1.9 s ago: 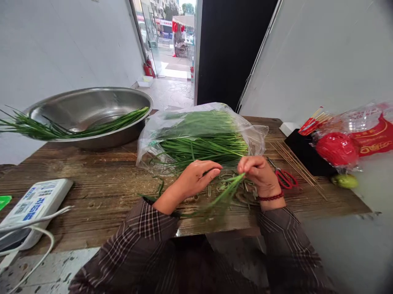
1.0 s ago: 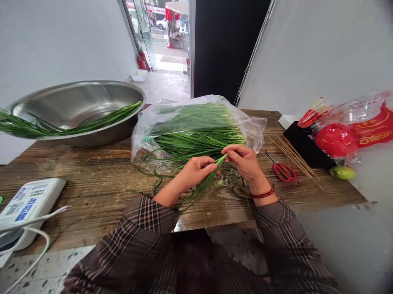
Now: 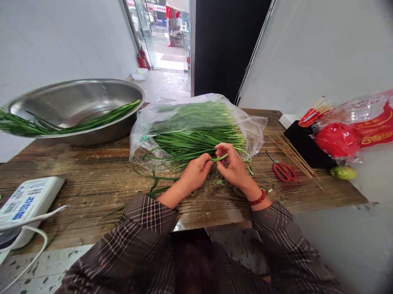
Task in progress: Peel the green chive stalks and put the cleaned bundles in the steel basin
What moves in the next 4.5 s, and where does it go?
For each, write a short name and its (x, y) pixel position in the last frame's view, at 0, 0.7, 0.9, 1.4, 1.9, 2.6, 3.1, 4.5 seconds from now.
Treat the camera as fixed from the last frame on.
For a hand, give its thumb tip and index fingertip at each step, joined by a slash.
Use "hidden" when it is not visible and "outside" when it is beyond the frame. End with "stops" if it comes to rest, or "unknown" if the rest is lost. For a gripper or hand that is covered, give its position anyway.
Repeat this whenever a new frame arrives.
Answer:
small bunch of green chive stalks: (196, 169) (193, 166) (194, 167) (192, 165) (180, 153) (178, 155) (183, 157) (183, 159)
left hand: (211, 162)/(209, 169) (206, 159)/(204, 166) (208, 160)/(206, 168) (209, 161)/(207, 164) (193, 144)/(193, 151) (191, 145)/(192, 146) (196, 146)/(201, 148) (199, 149)/(200, 147)
right hand: (219, 163)/(215, 150) (219, 162)/(216, 156) (218, 161)/(215, 158) (234, 146)/(230, 150) (215, 168)/(211, 168) (229, 150)/(226, 148) (224, 143)/(219, 140) (208, 157)/(209, 153)

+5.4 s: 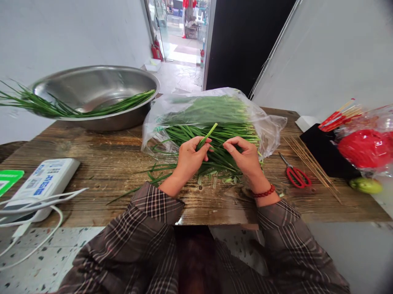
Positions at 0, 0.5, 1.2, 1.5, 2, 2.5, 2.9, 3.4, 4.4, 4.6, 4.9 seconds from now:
small bunch of green chive stalks: (195, 152) (191, 151) (190, 150) (186, 147) (180, 144) (178, 149) (195, 156) (192, 153) (197, 157) stops
left hand: (211, 145)/(211, 142) (208, 143)/(208, 141) (207, 142)/(208, 139) (202, 137)/(202, 135) (194, 131)/(194, 129) (188, 133)/(195, 128) (217, 154)/(217, 153) (209, 142)/(205, 147) (216, 153)/(212, 160) (214, 150)/(209, 157) (216, 153)/(210, 159)
right hand: (226, 145)/(225, 147) (214, 170)/(208, 170) (215, 167)/(217, 168) (241, 138)/(232, 141) (233, 144)/(230, 147) (229, 144)/(228, 150) (225, 149)/(221, 151) (225, 153)/(223, 158) (233, 143)/(225, 147) (241, 137)/(232, 136) (231, 145)/(226, 140)

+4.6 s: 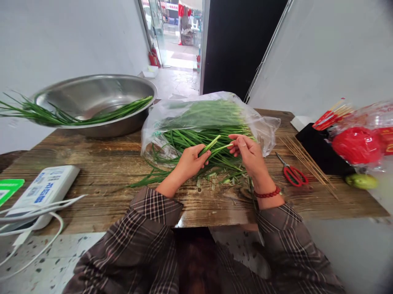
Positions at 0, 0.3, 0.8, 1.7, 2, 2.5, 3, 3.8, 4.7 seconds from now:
small bunch of green chive stalks: (195, 158) (196, 160) (196, 160) (193, 160) (195, 161) (195, 163) (188, 154) (191, 157) (196, 165)
left hand: (212, 152)/(207, 160) (213, 155)/(208, 161) (213, 154)/(210, 160) (209, 152)/(207, 157) (212, 154)/(208, 160) (213, 158)/(212, 158) (204, 143)/(202, 149) (209, 148)/(209, 150) (216, 161)/(213, 165)
right hand: (237, 139)/(229, 138) (228, 147)/(223, 142) (225, 147)/(226, 135) (237, 144)/(234, 142) (220, 154)/(218, 150) (234, 141)/(230, 146) (224, 158)/(221, 159) (236, 165)/(235, 165) (228, 164)/(229, 155)

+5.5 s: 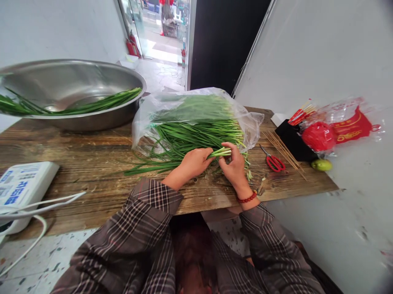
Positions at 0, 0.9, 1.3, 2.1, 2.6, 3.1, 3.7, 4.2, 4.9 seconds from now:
small bunch of green chive stalks: (193, 160) (192, 159) (190, 158) (192, 160) (187, 152) (188, 151) (191, 153) (191, 157) (190, 157)
left hand: (214, 157)/(210, 161) (211, 154)/(205, 160) (209, 153)/(206, 156) (211, 156)/(210, 158) (208, 145)/(204, 145) (207, 142)/(202, 147) (214, 148)/(215, 147) (210, 151)/(207, 156) (209, 152)/(205, 156)
right hand: (222, 158)/(222, 144) (226, 153)/(226, 157) (230, 153)/(227, 157) (226, 152)/(225, 155) (218, 159)/(217, 158) (238, 153)/(235, 152) (227, 157)/(224, 158) (220, 151)/(220, 147) (238, 149)/(236, 147)

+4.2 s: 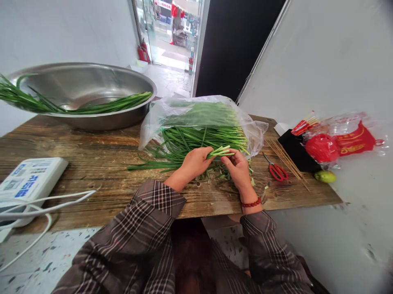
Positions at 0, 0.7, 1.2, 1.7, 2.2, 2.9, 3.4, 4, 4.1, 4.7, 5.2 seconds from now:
left hand: (215, 155)/(211, 160) (213, 156)/(209, 160) (215, 158)/(211, 162) (212, 157)/(211, 160) (213, 160)/(214, 162) (212, 159)/(214, 159) (217, 157)/(214, 153) (212, 147)/(212, 149) (213, 150)/(215, 149) (210, 155)/(209, 157) (218, 160)/(217, 159)
right hand: (224, 156)/(224, 152) (243, 154)/(240, 153) (227, 156)/(225, 159) (234, 154)/(230, 153) (227, 155)/(225, 158) (250, 150)/(244, 157) (251, 151)/(248, 151) (232, 156)/(230, 155) (232, 155)/(229, 157) (235, 154)/(227, 153) (224, 161)/(228, 149)

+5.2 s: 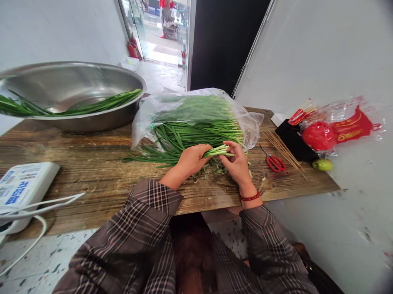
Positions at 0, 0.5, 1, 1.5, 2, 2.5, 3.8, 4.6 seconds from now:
left hand: (213, 156)/(212, 154) (211, 157)/(210, 157) (210, 152)/(207, 155) (209, 152)/(207, 153) (208, 149)/(207, 151) (209, 148)/(208, 151) (205, 144)/(205, 147) (209, 149)/(206, 150)
right hand: (220, 156)/(223, 144) (228, 155)/(226, 149) (223, 153)/(223, 147) (222, 154)/(219, 153) (239, 146)/(232, 151) (208, 160)/(209, 156) (204, 168)/(204, 169) (233, 149)/(229, 144)

